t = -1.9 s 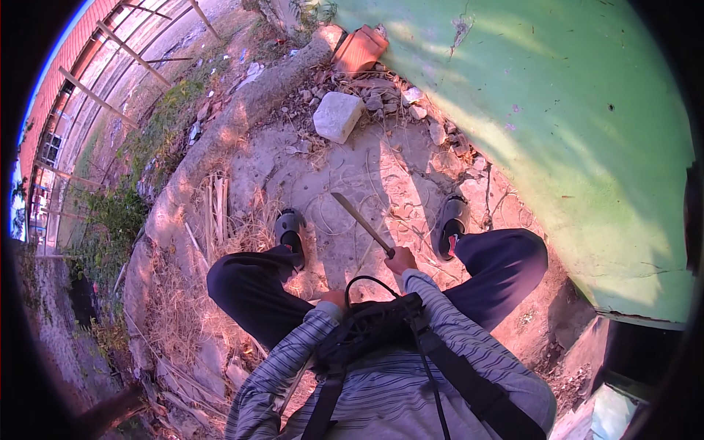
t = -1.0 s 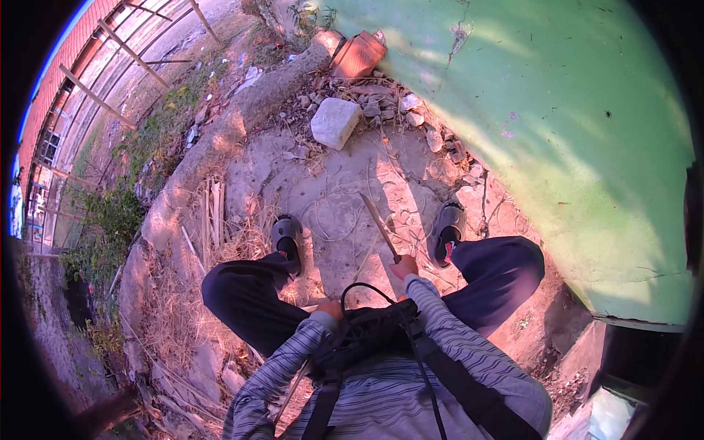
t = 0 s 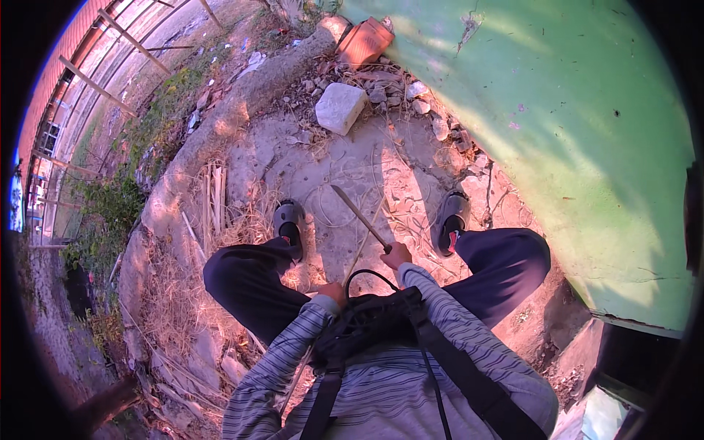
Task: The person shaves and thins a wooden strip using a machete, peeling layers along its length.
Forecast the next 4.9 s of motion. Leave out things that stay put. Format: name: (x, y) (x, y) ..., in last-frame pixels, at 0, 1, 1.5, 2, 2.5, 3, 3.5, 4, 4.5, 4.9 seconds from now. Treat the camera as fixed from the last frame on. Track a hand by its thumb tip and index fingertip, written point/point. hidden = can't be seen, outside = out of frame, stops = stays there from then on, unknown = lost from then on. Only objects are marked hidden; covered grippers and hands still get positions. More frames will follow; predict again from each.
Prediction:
machete: (364, 221) (367, 218) (368, 216) (359, 215) (369, 205) (348, 217) (357, 204) (372, 194) (386, 198) (353, 218)
long thin wooden strip: (350, 271) (349, 270) (358, 252) (360, 253) (358, 261) (349, 262) (347, 259) (358, 248) (352, 262) (356, 259)
left hand: (343, 295)/(337, 294) (350, 293)/(338, 293) (367, 256)/(347, 256) (367, 258)/(364, 268) (362, 274)/(358, 277) (348, 286)/(349, 287) (353, 269)/(342, 275) (368, 261)/(356, 259) (346, 289)/(340, 284) (349, 279)/(344, 280)
right hand: (379, 258)/(382, 253) (381, 255)/(388, 251) (379, 254)/(386, 249) (383, 249)/(388, 244) (387, 241)/(390, 236) (381, 245)/(385, 240) (375, 240)/(381, 237) (367, 226)/(372, 234) (377, 223)/(381, 232) (372, 256)/(376, 252)

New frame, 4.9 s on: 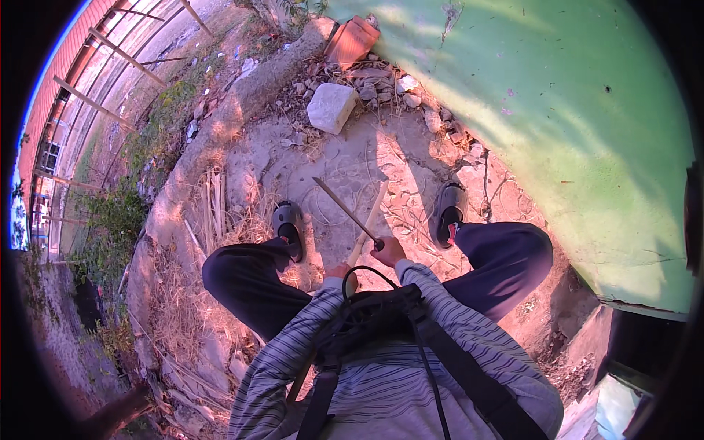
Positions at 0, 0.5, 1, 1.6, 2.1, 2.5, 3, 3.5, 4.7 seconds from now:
machete: (350, 214) (329, 231) (330, 239) (326, 239) (329, 238) (328, 237) (339, 223) (342, 219) (321, 232)
right hand: (370, 252)/(375, 248) (360, 264)/(367, 259) (365, 265)/(370, 259) (364, 268)/(365, 262) (366, 264)/(369, 257) (364, 265)/(364, 259) (366, 260)/(370, 254) (367, 257)/(371, 252) (361, 265)/(365, 259)

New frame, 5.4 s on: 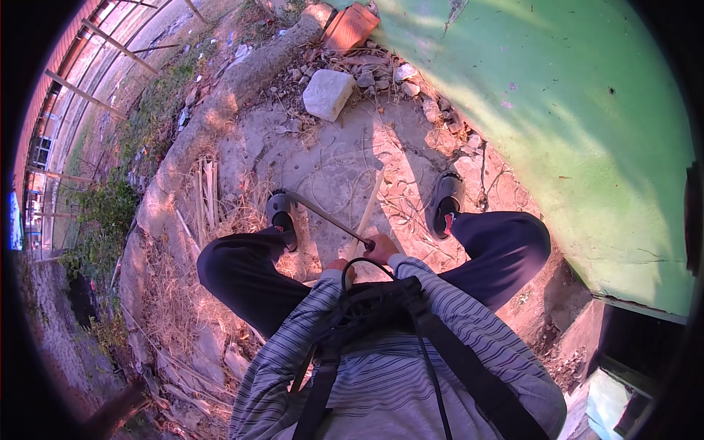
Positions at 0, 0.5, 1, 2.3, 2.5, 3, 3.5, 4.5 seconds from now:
machete: (331, 220) (341, 207) (356, 201) (322, 224) (327, 213) (327, 218) (333, 216) (335, 212)
left hand: (348, 270)/(343, 271) (346, 272)/(341, 271) (359, 259)/(342, 250) (351, 250)/(343, 254) (350, 250)/(344, 257) (348, 251)/(344, 260) (352, 249)/(350, 262) (347, 249)/(344, 262)
right hand: (363, 254)/(367, 247) (366, 244)/(370, 239) (371, 241)/(376, 237) (356, 252)/(358, 247) (355, 247)/(360, 243) (358, 248)/(359, 246) (363, 244)/(364, 241) (363, 243)/(366, 241)

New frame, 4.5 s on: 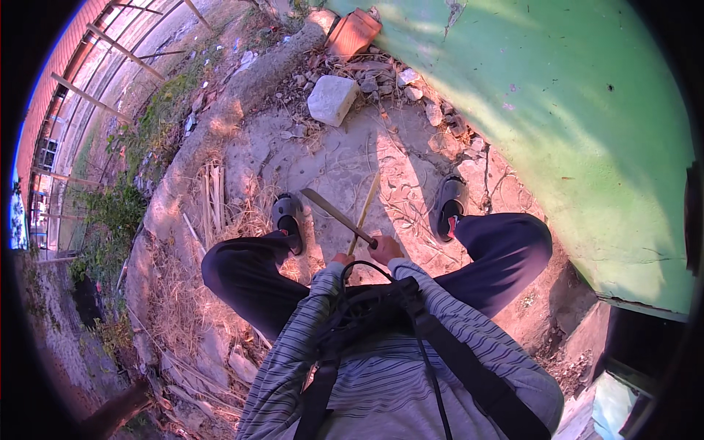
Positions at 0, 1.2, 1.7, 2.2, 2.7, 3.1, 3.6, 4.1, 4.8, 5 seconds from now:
machete: (341, 218) (341, 148) (330, 94) (367, 54) (343, 95) (334, 129) (333, 110) (327, 126) (325, 135) (371, 77)
long thin wooden strip: (352, 247) (350, 212) (349, 181) (355, 175) (353, 175) (349, 169) (350, 173) (344, 171) (342, 173) (345, 185)
left hand: (353, 255)/(350, 267) (353, 216)/(347, 225) (354, 190)/(348, 196) (357, 160)/(369, 184) (359, 160)/(363, 181) (360, 170)/(353, 178) (356, 175)/(347, 181) (350, 175)/(341, 178) (347, 181)/(337, 184) (349, 192)/(339, 193)
right hand: (368, 248)/(371, 246) (380, 176)/(385, 174) (366, 146)/(377, 145) (374, 116)/(387, 120) (377, 135)/(397, 136) (373, 152)/(396, 147) (375, 140)/(394, 139) (372, 147)/(392, 139) (374, 146)/(391, 139) (398, 111)/(412, 116)

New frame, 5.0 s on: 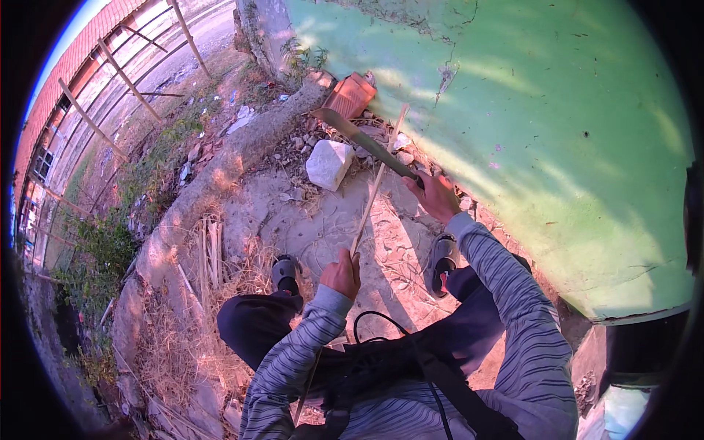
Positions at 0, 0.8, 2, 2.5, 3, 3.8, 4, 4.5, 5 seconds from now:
machete: (376, 150) (359, 188) (376, 168) (433, 116) (488, 106) (480, 108) (486, 119) (480, 131) (473, 127)
long thin wooden strip: (352, 252) (339, 281) (337, 305) (332, 291) (365, 277) (348, 255) (326, 233) (333, 219) (330, 221)
left hand: (357, 258)/(346, 259) (345, 293)/(331, 295) (336, 320)/(329, 321) (315, 312)/(323, 332) (323, 324)/(323, 347) (305, 311)/(315, 330) (287, 294)/(299, 308) (280, 292)/(288, 304) (279, 296)/(289, 304)
right hand: (401, 183)/(412, 185) (403, 210)/(414, 206) (413, 198)/(423, 203) (427, 179)/(430, 169) (460, 164)/(463, 145) (463, 159)/(459, 154) (480, 160)/(460, 170) (500, 167)/(467, 198) (498, 170)/(467, 204)

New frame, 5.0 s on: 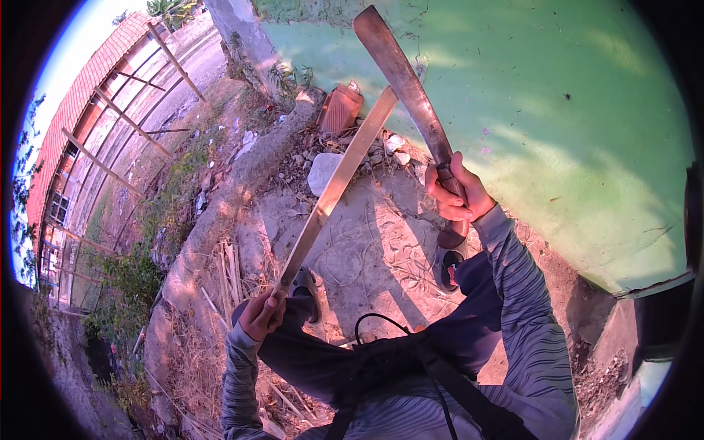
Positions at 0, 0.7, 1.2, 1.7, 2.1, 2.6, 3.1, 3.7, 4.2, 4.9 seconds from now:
machete: (422, 114) (417, 113) (390, 135) (402, 122) (389, 138) (399, 115) (499, 115) (433, 73) (302, 73) (405, 150)
long thin wooden strip: (313, 227) (315, 229) (312, 223) (314, 228) (319, 227) (309, 203) (372, 161) (366, 192) (292, 196) (317, 197)
left hand: (272, 297)/(285, 305) (272, 297)/(282, 309) (272, 290)/(280, 303) (275, 293)/(283, 302) (280, 293)/(288, 293) (263, 275)/(263, 267) (314, 216)/(312, 210) (332, 211)/(332, 190) (288, 139)/(301, 105) (334, 145)/(329, 114)
right hand: (459, 152)/(430, 192) (462, 155)/(433, 196) (442, 172)/(420, 215) (445, 165)/(423, 207) (435, 179)/(419, 220) (452, 180)/(428, 206) (478, 126)/(460, 110) (417, 121)/(403, 129) (299, 145)/(315, 149) (415, 197)/(389, 227)

